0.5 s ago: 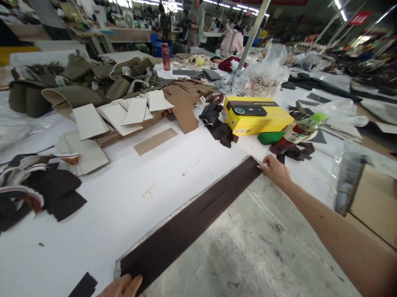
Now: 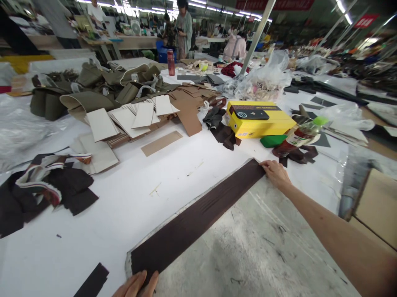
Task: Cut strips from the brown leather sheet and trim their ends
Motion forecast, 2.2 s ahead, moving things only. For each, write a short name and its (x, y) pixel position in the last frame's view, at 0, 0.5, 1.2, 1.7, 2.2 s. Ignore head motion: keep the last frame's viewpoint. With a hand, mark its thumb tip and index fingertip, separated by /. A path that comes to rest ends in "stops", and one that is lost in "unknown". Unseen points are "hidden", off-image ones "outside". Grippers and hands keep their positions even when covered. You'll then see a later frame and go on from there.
right hand: (266, 165)/(262, 165) (240, 207)/(231, 207) outside outside outside

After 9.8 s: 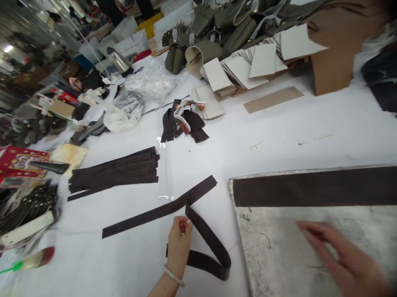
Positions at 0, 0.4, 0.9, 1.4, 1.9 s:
long dark brown leather strip: (225, 266) (219, 269) (217, 270) (213, 265) (211, 256)
left hand: (192, 220)/(189, 221) (190, 212)/(186, 219) (187, 211)/(187, 217) (187, 198)/(188, 196) (199, 217)/(204, 221)
right hand: (294, 243)/(287, 231) (214, 224)/(209, 216) (198, 209)/(193, 208) (199, 207)/(194, 206) (218, 221)/(224, 227)

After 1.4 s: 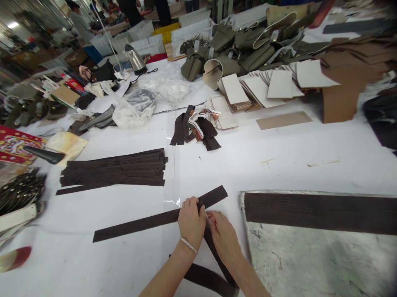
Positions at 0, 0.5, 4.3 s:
long dark brown leather strip: (230, 285) (232, 274) (304, 228)
left hand: (201, 206)/(201, 205) (220, 229)/(225, 234) unknown
right hand: (214, 218)/(206, 216) (242, 236)/(248, 244) outside

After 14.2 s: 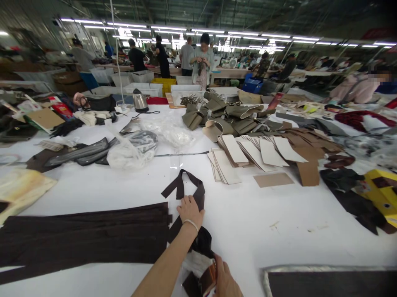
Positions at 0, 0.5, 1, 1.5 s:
bunch of brown and white scraps: (200, 266) (201, 266) (201, 270) (206, 259)
bent dark leather offcut: (195, 186) (199, 188) (204, 192) (199, 190)
left hand: (202, 209)/(192, 197) (200, 208)/(198, 205) (205, 214)/(202, 204) (215, 199)/(213, 198)
right hand: (220, 293)/(213, 255) (221, 293)/(214, 259) (221, 294)/(213, 259) (221, 266)/(219, 244)

